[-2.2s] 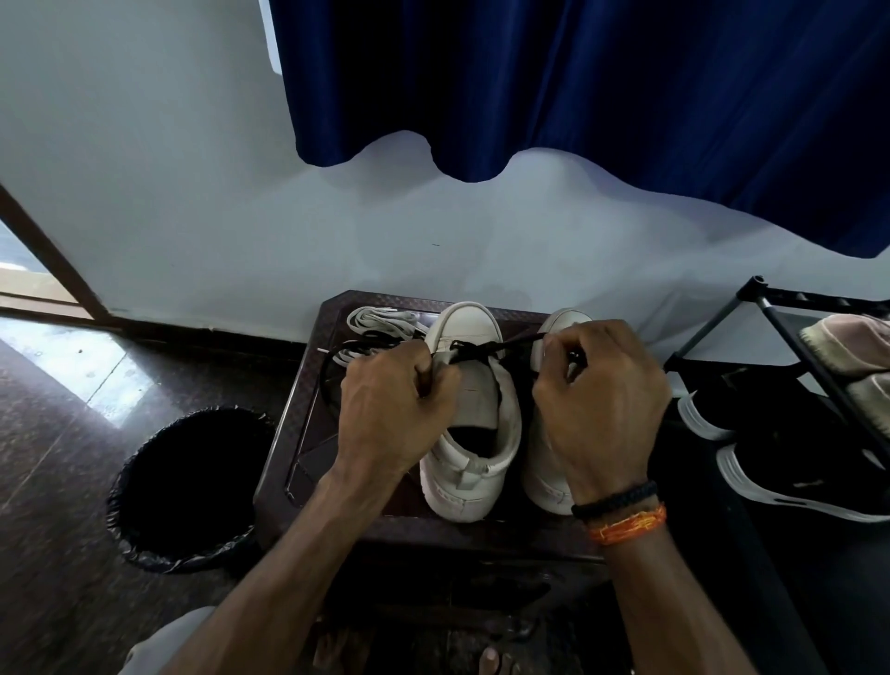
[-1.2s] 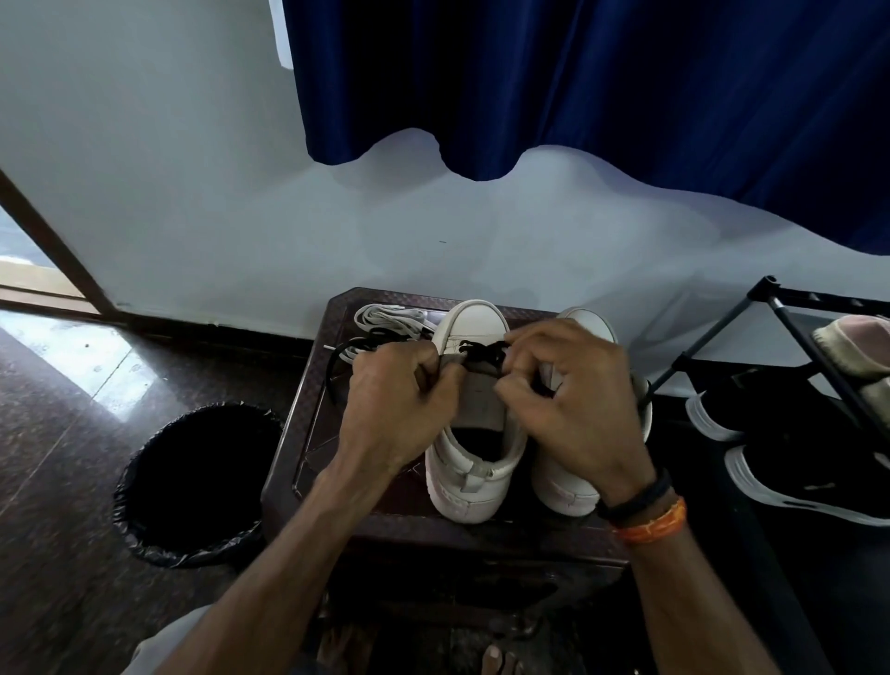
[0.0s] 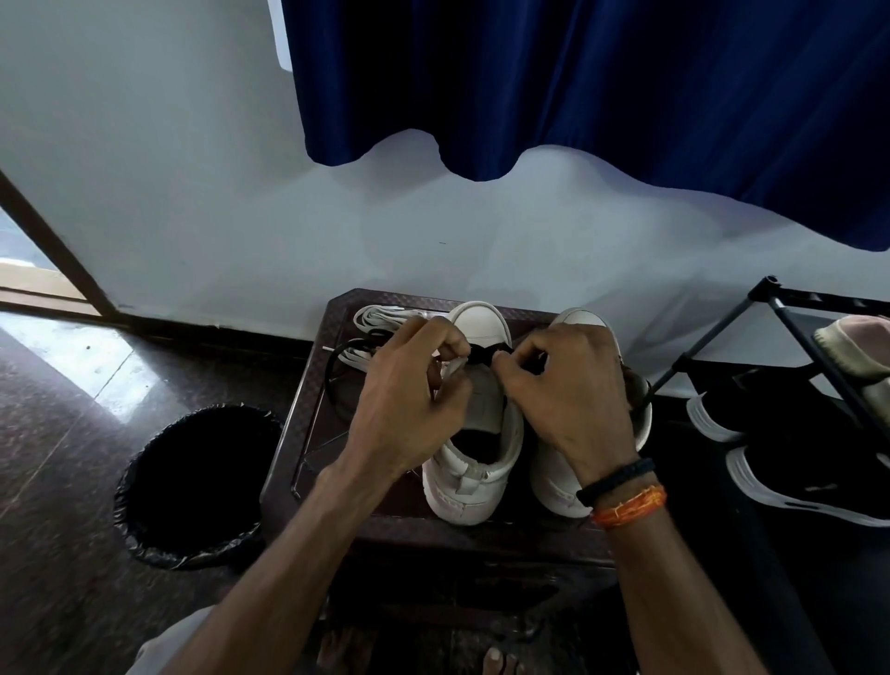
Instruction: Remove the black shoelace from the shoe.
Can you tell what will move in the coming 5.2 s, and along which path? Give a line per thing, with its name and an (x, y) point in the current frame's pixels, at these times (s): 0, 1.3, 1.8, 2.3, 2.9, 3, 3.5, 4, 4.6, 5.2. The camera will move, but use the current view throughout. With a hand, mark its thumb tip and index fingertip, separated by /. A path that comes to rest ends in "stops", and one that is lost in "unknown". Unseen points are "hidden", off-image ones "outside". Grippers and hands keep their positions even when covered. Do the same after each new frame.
black shoelace: (481, 353) (495, 355) (495, 353) (499, 356) (486, 350) (464, 336) (455, 340) (494, 357) (447, 339) (496, 360)
left hand: (458, 375)/(468, 353) (479, 376)/(482, 364) (476, 361)/(481, 355) (485, 377)/(491, 366) (489, 323)/(464, 342) (503, 341)/(476, 346) (396, 284)/(396, 294) (480, 380)/(492, 370) (379, 304)/(380, 304) (486, 387)/(494, 375)
right hand: (500, 349)/(510, 375) (506, 367)/(518, 384) (518, 373)/(541, 399) (514, 378)/(534, 394) (519, 374)/(533, 396) (518, 375)/(529, 394) (522, 376)/(536, 395) (511, 384)/(526, 397) (517, 377)/(534, 395) (509, 379)/(519, 394)

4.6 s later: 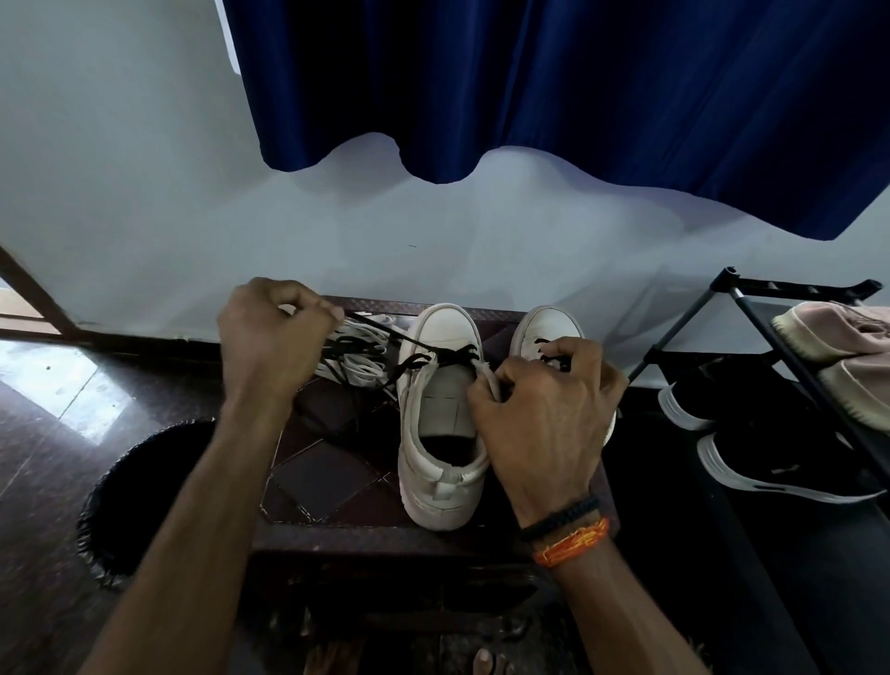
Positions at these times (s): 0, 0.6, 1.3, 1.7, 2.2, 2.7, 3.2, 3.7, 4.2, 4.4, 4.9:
black shoelace: (412, 344) (462, 362) (415, 342) (444, 355) (471, 363) (403, 360) (402, 364) (441, 354) (447, 364) (449, 365) (464, 349)
left hand: (341, 311)/(341, 311) (453, 389)/(461, 377) (323, 303)/(327, 304) (448, 366)/(451, 354) (455, 377)/(456, 374) (360, 298)/(353, 297) (351, 350)/(322, 374) (446, 377)/(420, 382) (433, 380)/(406, 405) (437, 370)/(407, 402) (434, 374)/(398, 411)
right hand: (483, 378)/(501, 395) (475, 381)/(486, 395) (491, 384)/(508, 401) (484, 384)/(501, 401) (485, 379)/(503, 399) (485, 381)/(506, 392) (468, 390)/(455, 370) (461, 372)/(467, 369) (462, 379)/(449, 361) (466, 375)/(456, 375) (494, 355)/(478, 320)

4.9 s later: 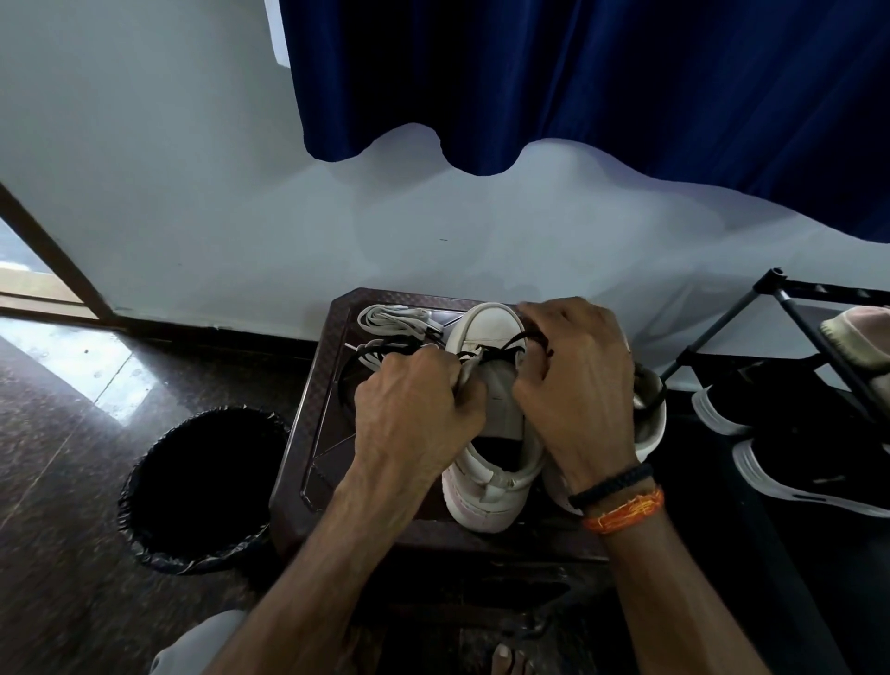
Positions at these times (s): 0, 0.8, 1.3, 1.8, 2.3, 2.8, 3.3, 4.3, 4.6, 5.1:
black shoelace: (508, 345) (516, 340) (489, 352) (475, 357) (511, 348) (480, 353) (483, 341) (477, 356) (553, 334) (527, 357)
left hand: (478, 369)/(445, 406) (477, 373)/(444, 408) (478, 369)/(448, 407) (477, 373)/(442, 412) (472, 373)/(440, 412) (471, 371)/(442, 412) (478, 373)/(443, 402) (474, 370)/(445, 395) (467, 372)/(440, 398) (488, 365)/(483, 350)
right hand: (539, 353)/(523, 317) (558, 337)/(551, 319) (521, 357)/(522, 363) (489, 379)/(481, 363) (562, 339)/(557, 331) (503, 363)/(505, 370) (496, 376)/(488, 357) (487, 369)/(491, 376) (655, 285)/(660, 306) (570, 388)/(591, 406)

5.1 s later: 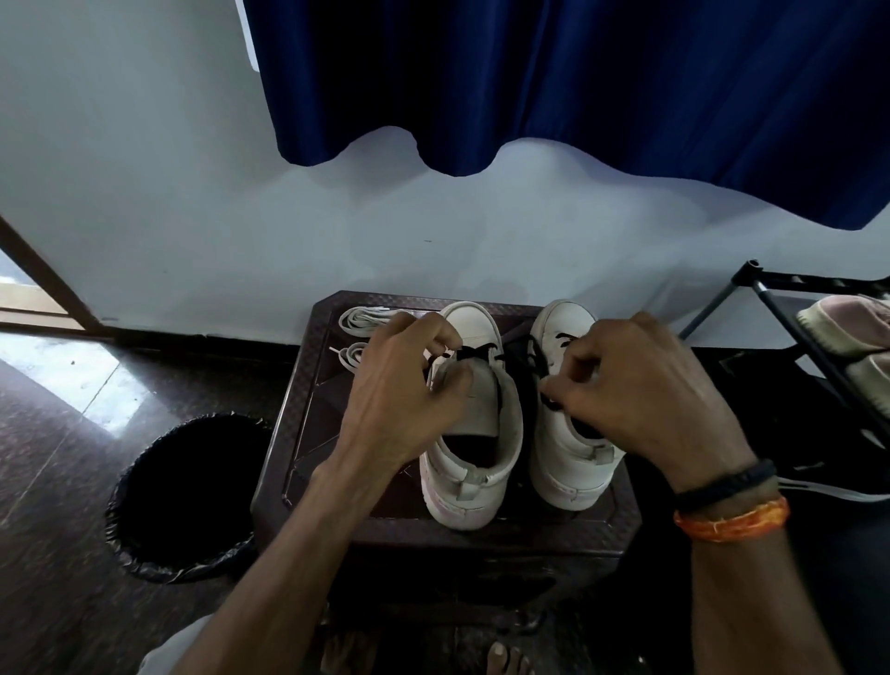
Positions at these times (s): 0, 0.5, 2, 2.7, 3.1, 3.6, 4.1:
black shoelace: (502, 353) (483, 353) (491, 357) (466, 346) (494, 359) (470, 315) (489, 352)
left hand: (465, 363)/(460, 349) (470, 364)/(489, 346) (482, 356)/(493, 348) (437, 317)/(447, 301) (484, 360)/(497, 349) (424, 262)/(422, 260) (482, 343)/(477, 349)
right hand: (545, 383)/(565, 400) (507, 365)/(514, 380) (499, 377)/(516, 392) (502, 370)/(521, 389) (504, 369)/(516, 381) (507, 371)/(525, 389) (503, 364)/(513, 367)

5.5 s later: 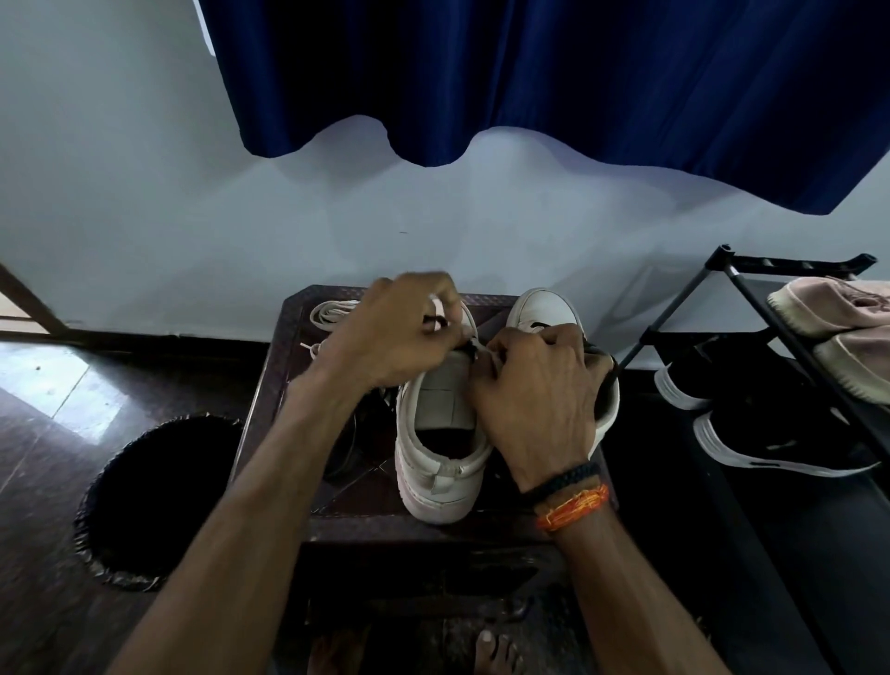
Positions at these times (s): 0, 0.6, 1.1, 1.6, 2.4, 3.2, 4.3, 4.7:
black shoelace: (442, 324) (456, 338) (445, 315) (354, 307) (394, 339) (392, 345) (423, 346) (444, 338)
left hand: (473, 331)/(455, 329) (431, 335)/(437, 321) (430, 313)/(447, 318) (227, 209)/(211, 200) (376, 300)/(407, 316) (363, 378)/(359, 383) (418, 351)/(382, 376) (414, 354)/(374, 372)
right hand: (482, 355)/(490, 359) (484, 354)/(497, 360) (487, 360)/(499, 365) (495, 358)/(510, 367) (446, 356)/(443, 347) (462, 364)/(454, 351) (447, 355)/(450, 359) (463, 337)/(450, 296)

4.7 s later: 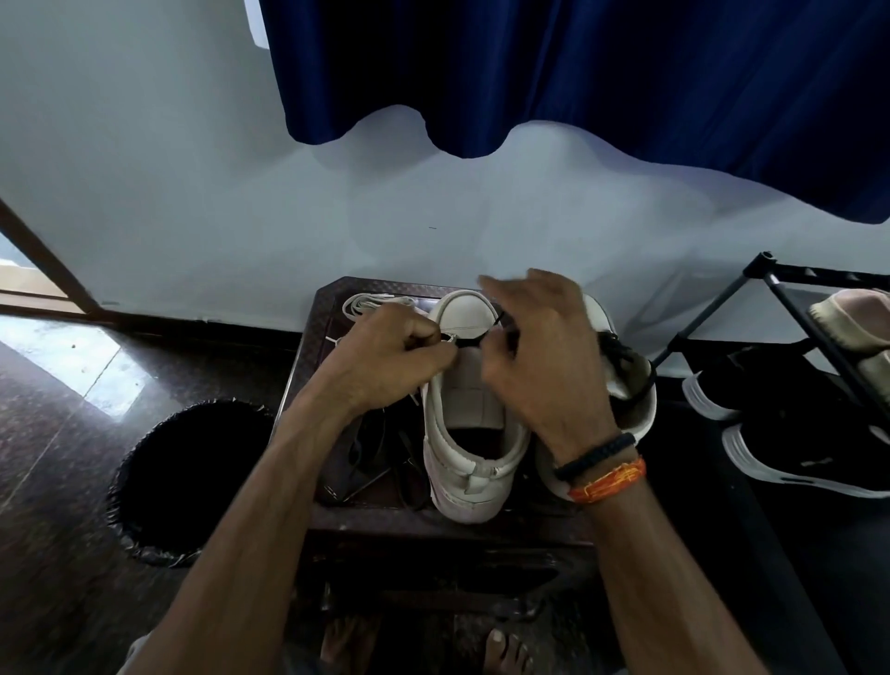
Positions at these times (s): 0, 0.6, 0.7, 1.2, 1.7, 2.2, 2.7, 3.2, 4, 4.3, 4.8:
black shoelace: (480, 335) (492, 328) (499, 331) (475, 337) (470, 344) (495, 327) (468, 343) (484, 337) (497, 334) (469, 342) (530, 334)
left hand: (448, 350)/(409, 366) (451, 348)/(416, 373) (453, 348)/(417, 372) (445, 350)/(422, 372) (453, 348)/(440, 374) (452, 347)/(431, 373) (453, 340)/(432, 370) (454, 342)/(438, 372) (455, 341)/(432, 367) (452, 338)/(426, 370) (459, 342)/(424, 366)
right hand: (501, 336)/(487, 293) (559, 307)/(547, 310) (533, 322)/(519, 294) (507, 340)/(512, 348) (473, 367)/(468, 359) (538, 319)/(537, 303) (489, 355)/(496, 355) (501, 353)/(488, 313) (521, 338)/(521, 300) (476, 361)/(482, 364) (594, 290)/(592, 300)

